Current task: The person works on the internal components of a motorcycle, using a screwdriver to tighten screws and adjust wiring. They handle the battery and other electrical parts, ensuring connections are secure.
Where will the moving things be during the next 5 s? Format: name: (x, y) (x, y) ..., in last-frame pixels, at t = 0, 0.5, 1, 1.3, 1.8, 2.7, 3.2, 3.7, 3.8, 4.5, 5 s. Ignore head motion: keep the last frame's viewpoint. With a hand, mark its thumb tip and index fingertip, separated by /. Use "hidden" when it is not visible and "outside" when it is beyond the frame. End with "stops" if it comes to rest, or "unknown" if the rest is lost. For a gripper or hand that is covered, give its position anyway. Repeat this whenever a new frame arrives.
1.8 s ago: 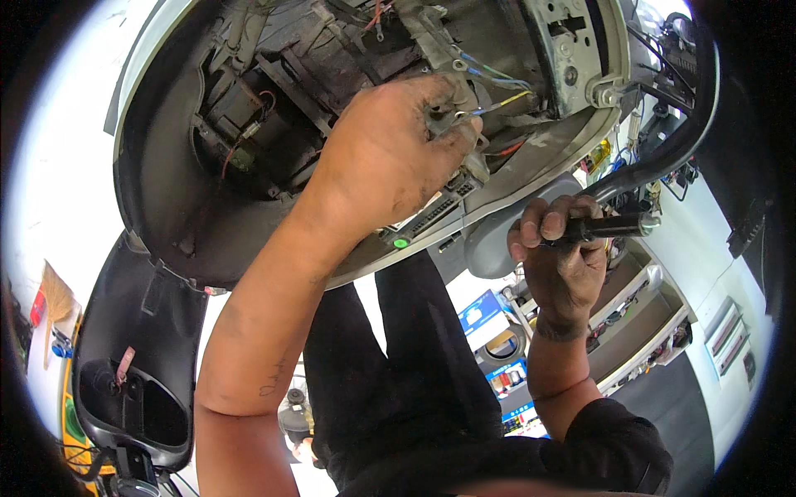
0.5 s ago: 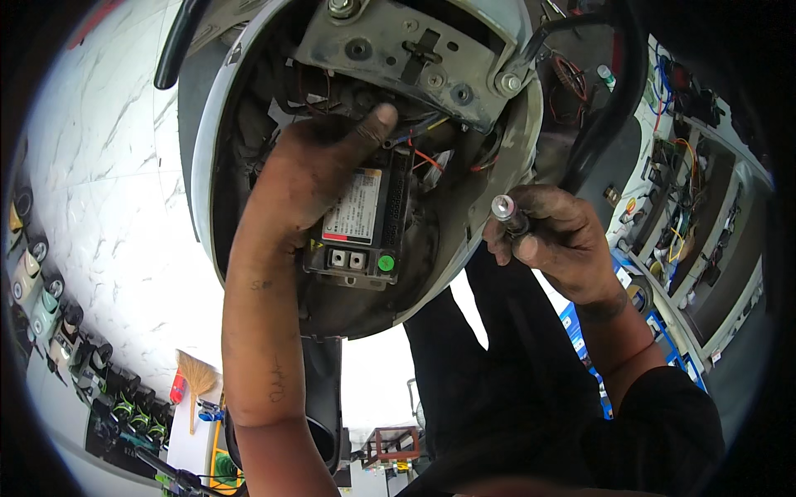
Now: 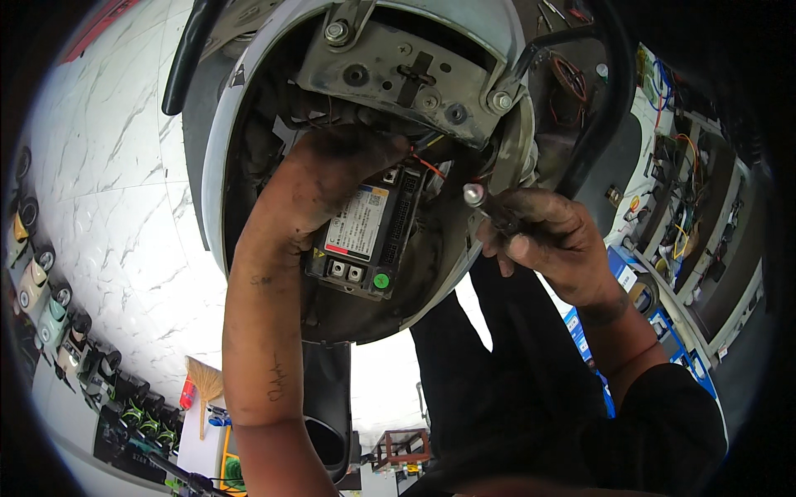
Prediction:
motor controller box with white label: (368, 227) (359, 225) (342, 206) (347, 205) (343, 220) (372, 222) (366, 215) (374, 212) (374, 209) (381, 210) (385, 211)
black socket wrench: (500, 217) (511, 210) (510, 216) (510, 216) (505, 205) (493, 199) (479, 185) (483, 188) (481, 188) (479, 183) (454, 196)
small silver screw: (473, 194) (470, 192) (463, 200) (462, 199) (463, 184) (442, 174) (422, 162) (420, 164) (418, 164) (416, 162) hidden
left hand: (407, 146)/(399, 139) (409, 146)/(395, 144) (415, 145)/(402, 112) (405, 137)/(397, 108) (370, 128)/(347, 115) (410, 153)/(379, 121) (410, 157)/(399, 109) (405, 156)/(386, 113) (400, 157)/(393, 119) (404, 152)/(390, 116) (426, 163)/(393, 118)
right hand: (515, 255)/(489, 209) (523, 239)/(503, 198) (526, 247)/(504, 204) (523, 243)/(502, 201) (525, 241)/(500, 199) (516, 231)/(491, 187) (503, 221)/(483, 186) (502, 218)/(485, 184) (501, 217)/(486, 185) (494, 212)/(488, 182) (498, 212)/(465, 185)

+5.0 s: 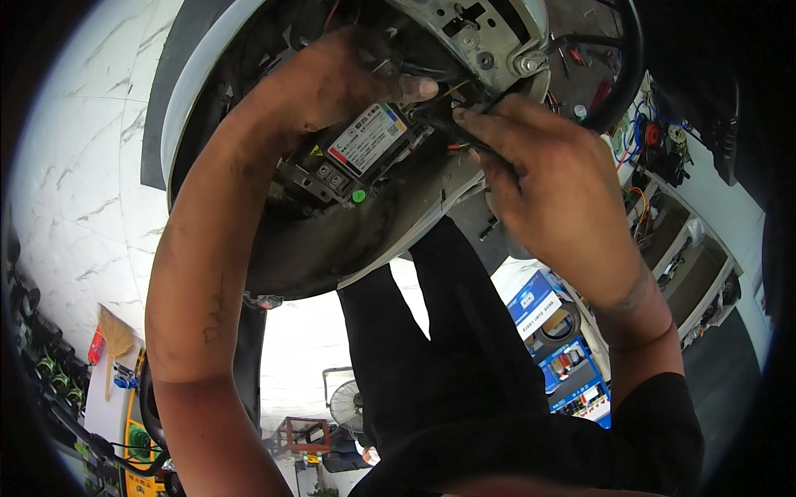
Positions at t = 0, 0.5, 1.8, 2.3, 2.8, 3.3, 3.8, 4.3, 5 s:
motor controller box with white label: (367, 142) (387, 132) (404, 92) (401, 86) (349, 82) (343, 83) (339, 82) (313, 102) (322, 106)
black socket wrench: (455, 132) (447, 111) (414, 72) (409, 65) hidden hidden hidden hidden hidden
left hand: (432, 99)/(403, 61) (430, 89)/(390, 80) (387, 54)/(388, 48) (405, 48)/(399, 43) (403, 46)/(399, 37) (368, 39)/(362, 29) (356, 47)/(348, 34) (341, 64)/(334, 50) (354, 65)/(352, 46)
right hand: (494, 158)/(470, 123) (486, 131)/(455, 88) (464, 91)/(435, 66) (440, 88)/(420, 64) (447, 118)/(412, 102) (442, 87)/(417, 68) (376, 90)/(377, 71) (356, 98)/(356, 88) (351, 94)/(356, 84)

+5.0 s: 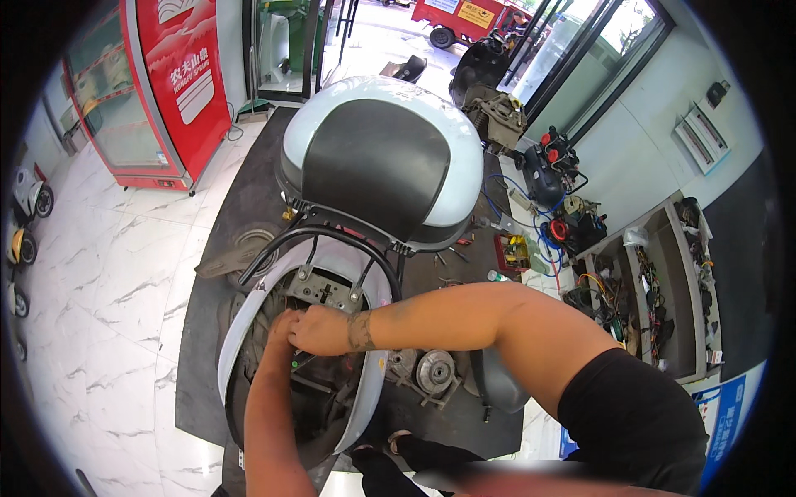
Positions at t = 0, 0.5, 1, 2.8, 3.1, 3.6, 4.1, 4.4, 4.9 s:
motor controller box with white label: (302, 360) (324, 338) (325, 334) (329, 337) (327, 341) (316, 354) stops
black socket wrench: hidden hidden (315, 315) (358, 286) (359, 287) (365, 305) (376, 281) (385, 264) hidden
left hand: (312, 332)/(307, 321) (326, 319)/(320, 306) (320, 312)/(321, 307) (337, 300)/(326, 314) (331, 303)/(322, 313) (293, 395)/(281, 394) (331, 480)/(323, 481) outside (286, 490)/outside
right hand: (304, 340)/(305, 335) (318, 320)/(310, 320) (329, 321)/(330, 317) (362, 292)/(361, 279) (367, 294)/(359, 281) (381, 311)/(365, 300) (382, 288)/(369, 276) (386, 273)/(378, 260) (402, 263)/(393, 249)

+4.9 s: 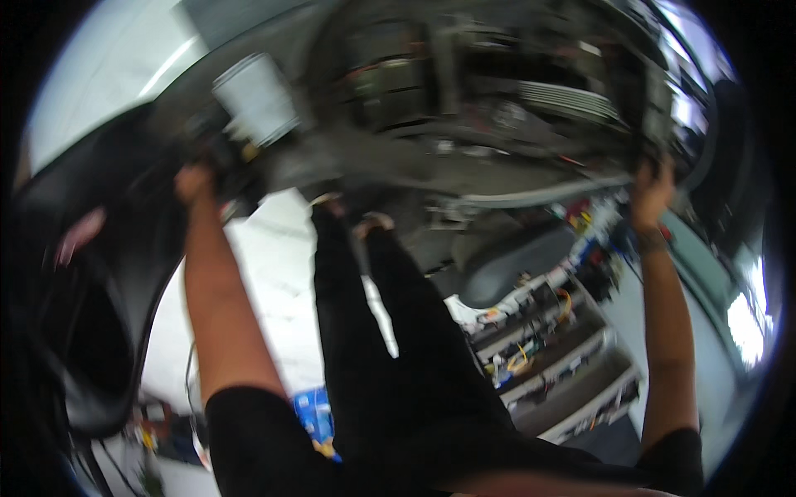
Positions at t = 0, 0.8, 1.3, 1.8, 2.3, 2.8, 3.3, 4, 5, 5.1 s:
motor controller box with white label: (566, 99) (566, 99) (566, 99) (566, 99) (566, 99) (566, 99) (566, 99) (566, 99) (588, 95) (590, 101)
black socket wrench: hidden hidden hidden (598, 164) (587, 192) (577, 189) (553, 200) (582, 223) (574, 253) (574, 255)
small silver screw: hidden hidden hidden (606, 138) (586, 163) (557, 154) hidden hidden (571, 252) (572, 254)
left hand: (207, 156)/(199, 174) (214, 183)/(203, 195) (495, 114)/(471, 93) (621, 168)/(598, 136) (590, 170)/(601, 152) (537, 161)/(553, 143) (517, 188)/(534, 174) (549, 85)/(575, 66) (573, 76)/(596, 71) (580, 77)/(600, 68)
right hand: (645, 159)/(653, 144) (627, 169)/(637, 155) (613, 166)/(618, 156) (603, 189)/(609, 149) (594, 205)/(572, 173) (583, 201)/(565, 172) (561, 215)/(539, 192) (599, 218)/(564, 252) (595, 250)/(552, 272) (597, 252)/(551, 274)

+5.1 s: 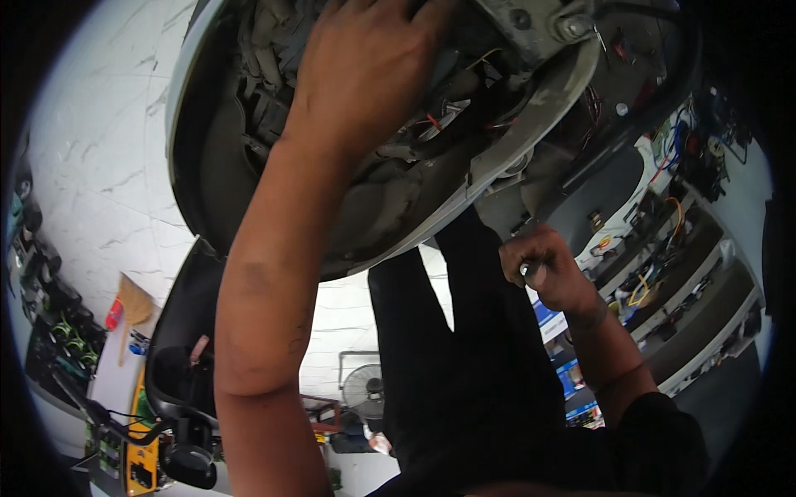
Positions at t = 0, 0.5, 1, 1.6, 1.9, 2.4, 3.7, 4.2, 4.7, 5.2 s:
motor controller box with white label: (442, 77) (465, 92) (437, 96) (436, 143) (446, 141) (444, 123) (470, 129) (446, 119) (444, 119) (452, 112)
black socket wrench: (527, 268) (529, 262) (601, 271) (564, 64) (525, 73) (515, 74) (492, 87) (480, 104) (489, 101) (500, 99)
small silver screw: (524, 268) (524, 262) (590, 279) hidden hidden hidden (479, 89) (477, 89) stops
blue, green and yellow wires: (483, 60) (483, 63) (478, 71) (483, 61) (461, 53) (462, 41) (494, 53) stops
left hand: (418, 50)/(433, 6) (449, 95)/(447, 69) (455, 119)/(435, 82) (449, 73)/(454, 72) (444, 60)/(458, 80) (442, 70)/(454, 46) (461, 124)/(464, 69) (447, 154)/(456, 83) (458, 139)/(464, 71) (461, 124)/(427, 52)
right hand: (529, 277)/(523, 284) (528, 264)/(531, 274) (558, 306)/(582, 278) (527, 54)/(538, 76) (488, 68)/(503, 78) (484, 71)/(494, 62) (486, 101)/(508, 110) (475, 117)/(491, 124) (488, 116)/(499, 80) (490, 111)/(499, 82)

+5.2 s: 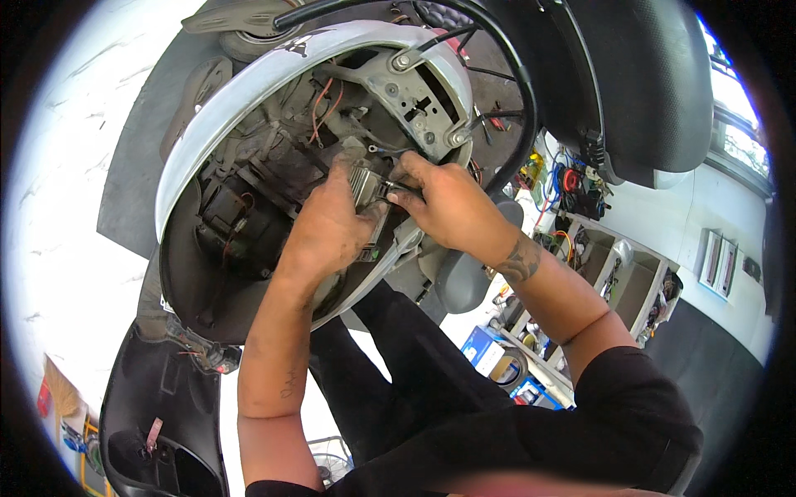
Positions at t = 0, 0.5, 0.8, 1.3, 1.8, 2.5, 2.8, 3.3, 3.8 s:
black socket wrench: (404, 189) (394, 188) (389, 189) (406, 199) (422, 211) (415, 203) stops
left hand: (379, 209)/(355, 159) (377, 198)/(362, 148) (375, 205)/(370, 146) (383, 209)/(390, 178) (380, 205)/(381, 172) (376, 206)/(362, 167) (379, 208)/(366, 169) (380, 210)/(362, 169) (386, 206)/(363, 145)
right hand: (398, 198)/(403, 177) (403, 196)/(409, 176) (393, 199)/(402, 175) (408, 216)/(408, 191) (432, 235)/(436, 210) (425, 215)/(437, 184) (422, 219)/(430, 189) (421, 219)/(428, 187) (428, 202)/(432, 188)

